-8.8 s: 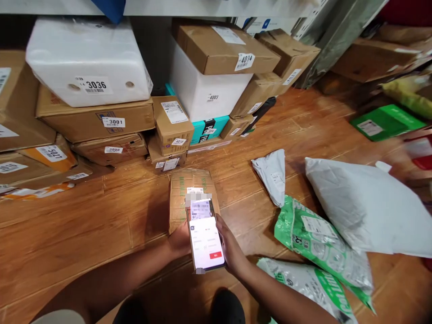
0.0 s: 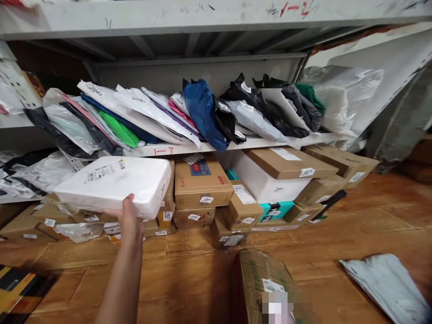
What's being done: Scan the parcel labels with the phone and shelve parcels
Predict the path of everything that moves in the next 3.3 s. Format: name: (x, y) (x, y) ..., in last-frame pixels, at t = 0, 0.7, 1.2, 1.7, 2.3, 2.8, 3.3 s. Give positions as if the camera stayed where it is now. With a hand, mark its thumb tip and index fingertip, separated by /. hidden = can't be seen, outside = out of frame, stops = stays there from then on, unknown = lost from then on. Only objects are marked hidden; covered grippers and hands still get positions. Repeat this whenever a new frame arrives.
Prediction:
flat white foam box labeled 3036: (115, 184) (211, 190) (193, 173) (188, 172) stops
left hand: (129, 196)/(103, 201) (167, 193)/(168, 199) (119, 195)/(110, 190) (212, 265)/(217, 246) (245, 250)/(255, 236) (261, 214)/(251, 199) (260, 237)/(265, 227)

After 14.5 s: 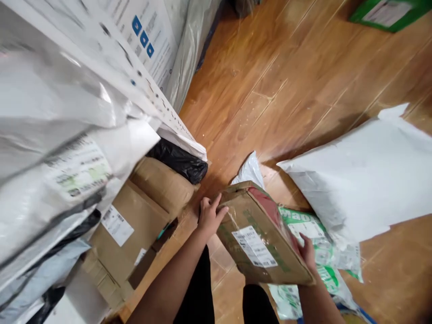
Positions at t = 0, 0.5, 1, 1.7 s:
worn cardboard box with green print: (260, 236) (256, 215) stops
left hand: (226, 208)/(221, 193) (226, 201)/(219, 194) (160, 246)/(163, 241) (141, 241)/(147, 236)

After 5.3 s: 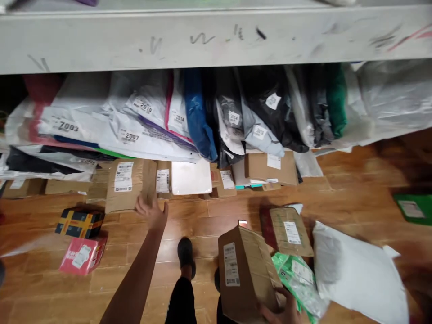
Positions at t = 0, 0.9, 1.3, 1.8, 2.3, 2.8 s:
taped brown cardboard box: hidden (272, 198) (270, 191) (258, 178) (252, 163) (254, 164)

